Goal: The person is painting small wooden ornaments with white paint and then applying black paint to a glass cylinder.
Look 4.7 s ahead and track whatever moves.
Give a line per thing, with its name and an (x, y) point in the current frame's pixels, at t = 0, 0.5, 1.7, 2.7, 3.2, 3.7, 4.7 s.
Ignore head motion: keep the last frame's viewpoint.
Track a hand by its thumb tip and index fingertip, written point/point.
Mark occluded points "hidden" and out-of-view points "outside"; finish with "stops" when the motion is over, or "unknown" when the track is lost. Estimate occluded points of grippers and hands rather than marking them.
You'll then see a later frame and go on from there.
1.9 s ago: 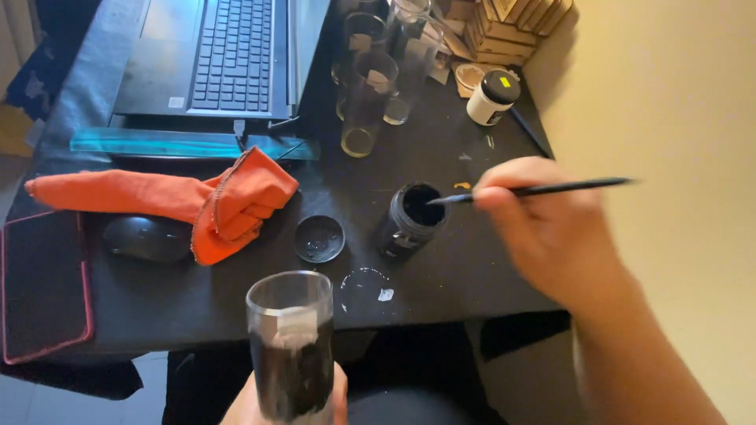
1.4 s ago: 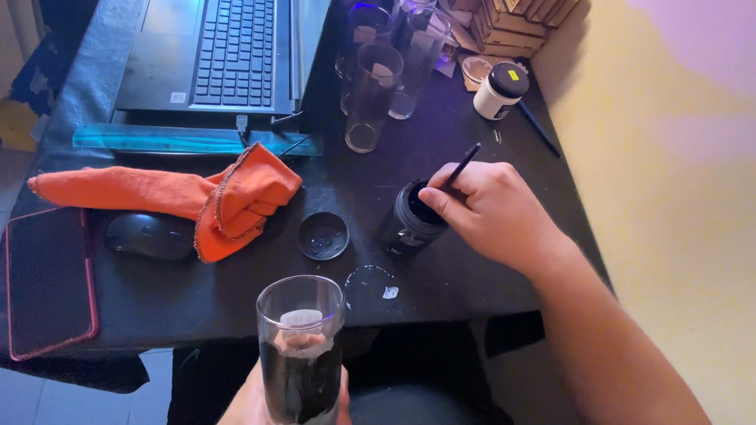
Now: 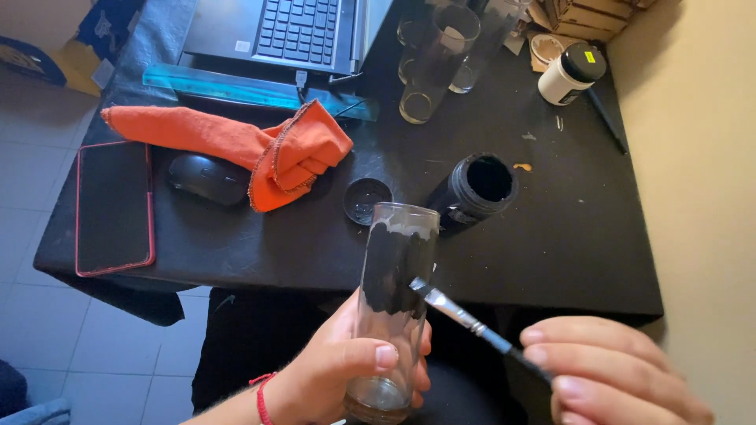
tall glass with black paint: (392, 309) (387, 307) (381, 285) (382, 320) (380, 322) (379, 321) (389, 308)
flat paintbrush: (514, 352) (527, 331) (493, 320) (580, 283) (584, 271) (557, 336) (550, 274)
left hand: (396, 352)/(416, 305) (410, 361)/(406, 269) (410, 338)/(396, 255) (395, 375)/(404, 280) (392, 383)/(402, 291) (391, 381)/(401, 283) (400, 373)/(402, 284)
right hand: (553, 413)/(552, 385) (592, 394)/(584, 361) (537, 391)/(531, 351) (598, 290)/(576, 278) (647, 274)/(625, 254) (593, 340)/(580, 318) (553, 275)/(544, 262)

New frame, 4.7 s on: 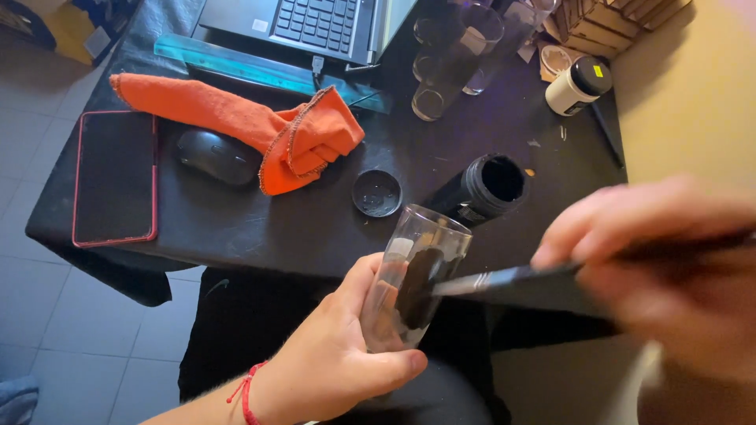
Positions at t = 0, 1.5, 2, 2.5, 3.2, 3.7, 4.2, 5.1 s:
tall glass with black paint: (409, 295) (393, 305) (404, 319) (412, 322) (403, 324) (393, 323) (397, 319) (398, 331)
flat paintbrush: (585, 267) hidden (607, 327) (630, 262) (606, 307) (603, 283) (622, 300) (643, 317)
left hand: (420, 358)/(420, 272) (385, 357)/(416, 288) (385, 386)/(430, 360) (385, 377)/(434, 373) (375, 386)/(424, 371) (366, 379)/(412, 372) (367, 372)/(417, 365) (348, 377)/(445, 327)

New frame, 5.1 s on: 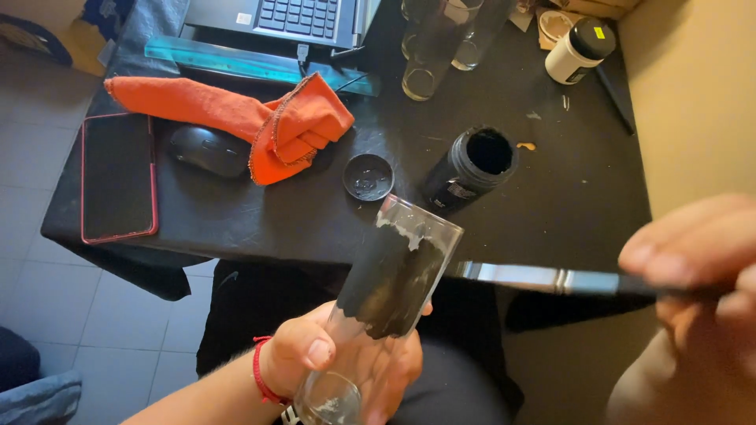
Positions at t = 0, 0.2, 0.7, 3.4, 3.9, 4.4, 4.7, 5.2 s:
tall glass with black paint: (378, 313) (377, 312) (373, 313) (444, 51) (576, 32) (543, 49) (562, 24) outside
flat paintbrush: (614, 284) (572, 329) (600, 279) outside (706, 46) (634, 25) (676, 36) (647, 39)
white paint jar with black lid: (579, 52) (579, 52) (579, 52) (579, 52) (579, 52) (583, 47) (617, 64) (606, 67)
left hand: (325, 359)/(430, 308) (324, 359)/(425, 318) (318, 359)/(425, 318) (531, 156)/(528, 20) (597, 99)/(599, 19) (566, 80)/(555, 33) (572, 56)/(569, 3) (577, 34)/outside
right hand: (662, 338)/(671, 322) (636, 354)/(649, 337) (691, 297)/(711, 276) (754, 334)/outside (621, 87)/(667, 75) (570, 54)/(613, 36) (602, 70)/(650, 50) (602, 59)/(624, 56)

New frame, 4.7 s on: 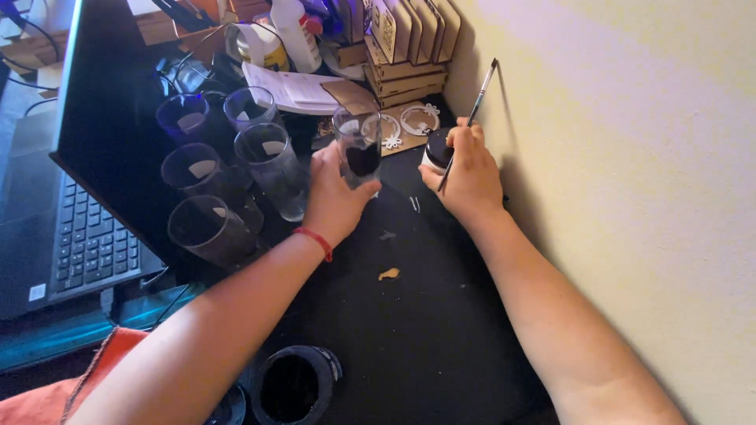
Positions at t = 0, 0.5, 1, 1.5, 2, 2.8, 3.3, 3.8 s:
tall glass with black paint: (360, 151) (355, 128) (356, 117) (360, 140) stops
flat paintbrush: (468, 125) (441, 139) (446, 141) (449, 146) (420, 216) outside (296, 408) (338, 389)
white paint jar with black lid: (441, 153) (431, 161) (433, 158) (431, 167) (444, 159) stops
left hand: (377, 186)/(348, 141) (374, 160)/(337, 108) (371, 150)/(331, 101) (370, 192)/(338, 148) outside/(150, 374) (240, 313)/(194, 268) (241, 285)/(179, 249) (250, 265)/(175, 233)
right hand: (423, 172)/(450, 147) (412, 170)/(430, 162) (418, 169)/(430, 163) (427, 171)/(432, 168) (476, 271)/(451, 264) outside (267, 412)/(269, 384) (330, 399)/(339, 374)

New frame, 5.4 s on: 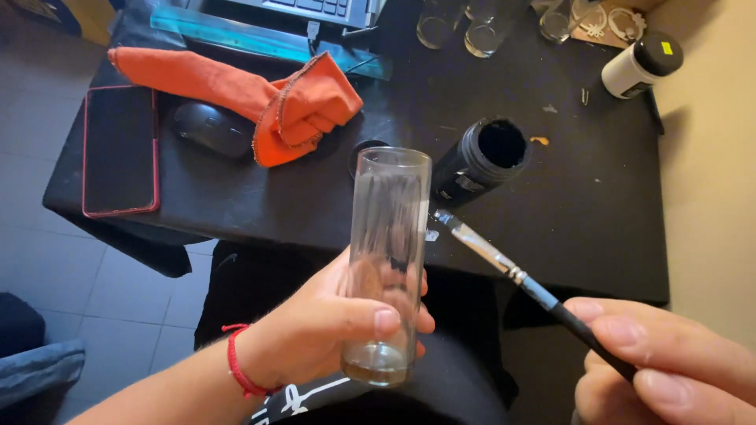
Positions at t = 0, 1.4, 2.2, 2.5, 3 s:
flat paintbrush: (561, 313) (533, 310) (579, 302) (533, 355) (550, 306)
tall clear glass: (385, 267) (395, 289) (397, 295) (390, 288) (395, 281)
left hand: (396, 322)/(418, 279) (412, 342)/(418, 280) (413, 353)/(417, 291) (412, 344)/(411, 274) (418, 336)/(415, 257)
right hand: (678, 422)/(621, 337) (580, 393)/(570, 348) (700, 362)/(628, 333) outside/(603, 412) outside/(569, 382)

